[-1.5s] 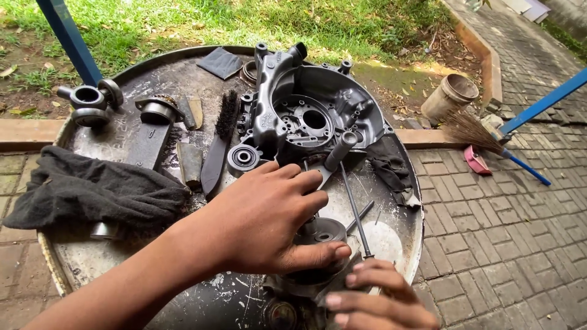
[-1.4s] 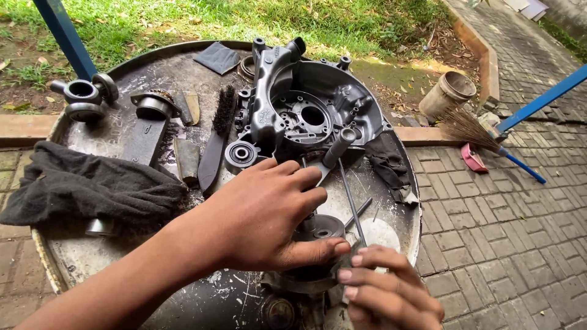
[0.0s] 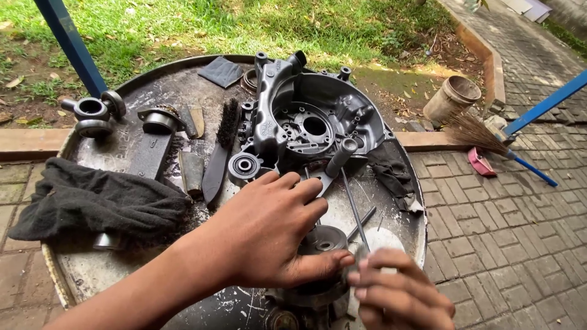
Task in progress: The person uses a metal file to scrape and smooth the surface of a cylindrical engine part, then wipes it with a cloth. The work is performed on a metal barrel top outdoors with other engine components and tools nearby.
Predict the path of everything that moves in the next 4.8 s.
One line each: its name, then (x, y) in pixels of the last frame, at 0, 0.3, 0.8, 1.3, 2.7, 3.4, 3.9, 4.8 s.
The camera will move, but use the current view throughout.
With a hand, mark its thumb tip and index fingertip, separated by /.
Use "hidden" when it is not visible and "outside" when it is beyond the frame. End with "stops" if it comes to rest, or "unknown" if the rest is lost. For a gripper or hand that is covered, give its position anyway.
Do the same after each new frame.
folded grey sandpaper piece: (358, 266) (356, 266) (349, 276) (353, 273) (347, 283) (335, 308) (335, 309) (353, 279)
left hand: (347, 262)/(310, 225) (348, 259)/(310, 225) (348, 262)/(310, 225) (348, 260)/(307, 226) (347, 256)/(308, 224) (348, 246)/(305, 227) (350, 239)/(303, 230) (352, 234)/(292, 232)
right hand: (356, 304)/(357, 293) (353, 315)/(353, 301) (352, 323)/(341, 307) (344, 316)/(342, 307) (331, 325)/(332, 309) outside/(305, 324) outside/(315, 318) (346, 297)/(343, 294)

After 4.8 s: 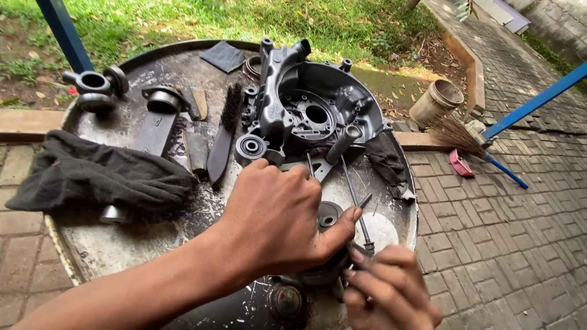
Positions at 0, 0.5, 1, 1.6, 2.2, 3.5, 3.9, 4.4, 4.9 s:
steel crankshaft with round webs: (321, 246) (320, 247) (317, 248) (319, 248) (317, 245) (325, 235) (307, 234) (309, 235) (301, 230)
folded grey sandpaper piece: (358, 257) (359, 266) (360, 250) (360, 246) (337, 275) (360, 220) (343, 222) stops
left hand: (360, 214)/(300, 214) (369, 213)/(286, 228) (351, 193)/(290, 224) (343, 187)/(293, 219) (333, 180)/(290, 226) (326, 177)/(314, 196) (337, 180)/(295, 191) (337, 192)/(298, 187) (293, 253)/(277, 207)
right hand: (352, 273)/(348, 270) (349, 300)/(351, 284) (369, 299)/(360, 271) (361, 298)/(351, 290) (362, 310)/(341, 292) (367, 224)/(361, 223) (354, 239)/(349, 238) (352, 231)/(352, 220) (351, 232)/(353, 224)

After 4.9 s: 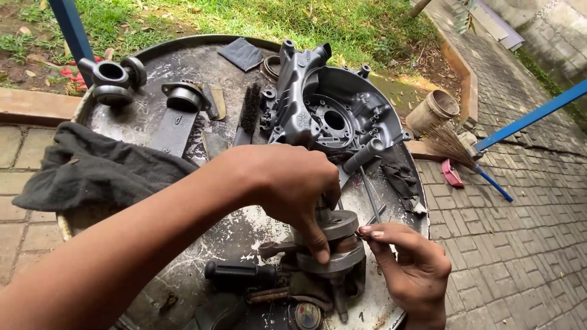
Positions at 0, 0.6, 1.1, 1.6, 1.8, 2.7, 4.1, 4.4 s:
steel crankshaft with round webs: (330, 244) (331, 246) (336, 244) (335, 235) stops
folded grey sandpaper piece: (361, 235) (365, 232) (386, 242) (364, 252) (369, 237) (352, 244) (359, 236) (351, 253)
left hand: (325, 268)/(304, 217) (364, 250)/(295, 214) (376, 241)/(291, 215) (331, 275)/(295, 216) (332, 273)/(302, 220) (339, 275)/(299, 223) (330, 275)/(298, 229) (327, 277)/(301, 229)
right hand: (371, 244)/(374, 237) (375, 242)/(381, 231) (383, 253)/(393, 252) (373, 258)/(369, 257) (371, 255)/(367, 255) (337, 298)/(355, 229) (346, 299)/(367, 224) (370, 302)/(353, 248)

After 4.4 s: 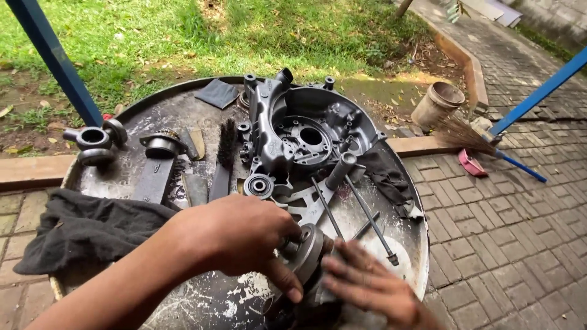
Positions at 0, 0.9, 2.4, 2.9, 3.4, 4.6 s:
folded grey sandpaper piece: (328, 273) (328, 282) (350, 266) (348, 260) (349, 264) (342, 245)
left hand: (297, 305)/(275, 256) (298, 310)/(273, 254) (302, 299)/(275, 262) (299, 299)/(277, 261) (299, 299)/(286, 261) (301, 298)/(277, 256)
right hand: (351, 324)/(331, 267) outside/(325, 305) (364, 278)/(354, 271) (357, 269)/(350, 261) (354, 276)/(350, 270) (354, 258)/(345, 247)

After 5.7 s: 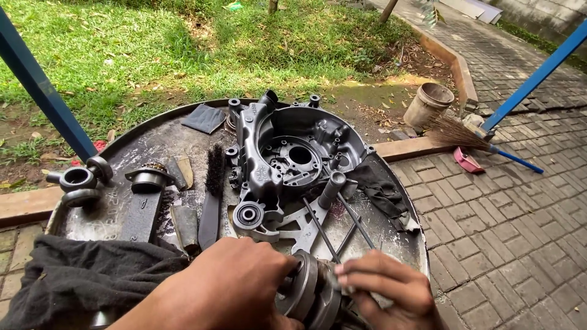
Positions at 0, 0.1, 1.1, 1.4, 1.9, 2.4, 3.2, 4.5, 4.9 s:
steel crankshaft with round webs: (310, 291) (310, 290) (310, 291) (310, 295) (312, 288) (309, 286) (306, 294) (304, 306) (306, 301)
folded grey sandpaper piece: (338, 277) (337, 294) (337, 307) (339, 281) (341, 292) (332, 289) (329, 272) (346, 310) (337, 281)
left hand: (304, 327)/(275, 286) (301, 329)/(275, 285) (300, 329)/(276, 284) outside/(273, 290) (294, 326)/(279, 289) (304, 328)/(290, 294) outside/(270, 294) outside/(278, 292) outside/(282, 288)
right hand: (347, 289)/(340, 280) (348, 289)/(341, 284) (356, 320)/(338, 303) (353, 293)/(343, 286) (359, 301)/(344, 287) (351, 297)/(336, 285) (347, 278)/(337, 274) (362, 327)/(341, 317) (344, 281)/(335, 278)

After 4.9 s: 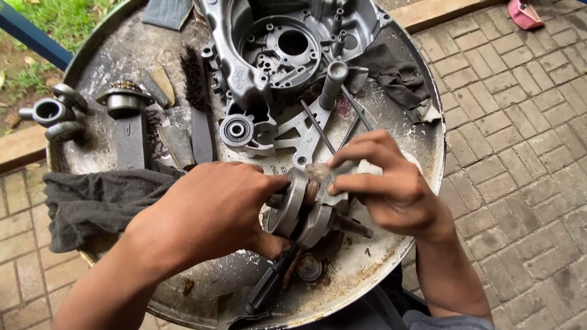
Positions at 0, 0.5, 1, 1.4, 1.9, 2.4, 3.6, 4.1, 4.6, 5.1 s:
steel crankshaft with round webs: (303, 207) (303, 213) (297, 210) (299, 206) (304, 199) (308, 195) stops
folded grey sandpaper piece: (331, 188) (333, 187) (320, 214) (326, 195) (320, 222) (327, 206) (344, 198) (342, 199) (330, 225) (330, 203)
left hand: (278, 255)/(278, 198) (276, 260)/(292, 192) (273, 256)/(263, 205) (279, 247)/(263, 214) (296, 243)/(261, 207) (304, 240)/(268, 208) (306, 240)/(292, 196) (306, 239)/(282, 200) (305, 237)/(292, 193) (313, 240)/(284, 196)
right hand: (339, 186)/(328, 186) (328, 202)/(326, 191) (323, 230)/(323, 209) (329, 201)/(327, 187) (337, 210)/(321, 213) (344, 203)/(331, 206) (343, 208)/(340, 204) (346, 206)/(339, 205) (340, 232)/(336, 231) (339, 241)/(334, 205)

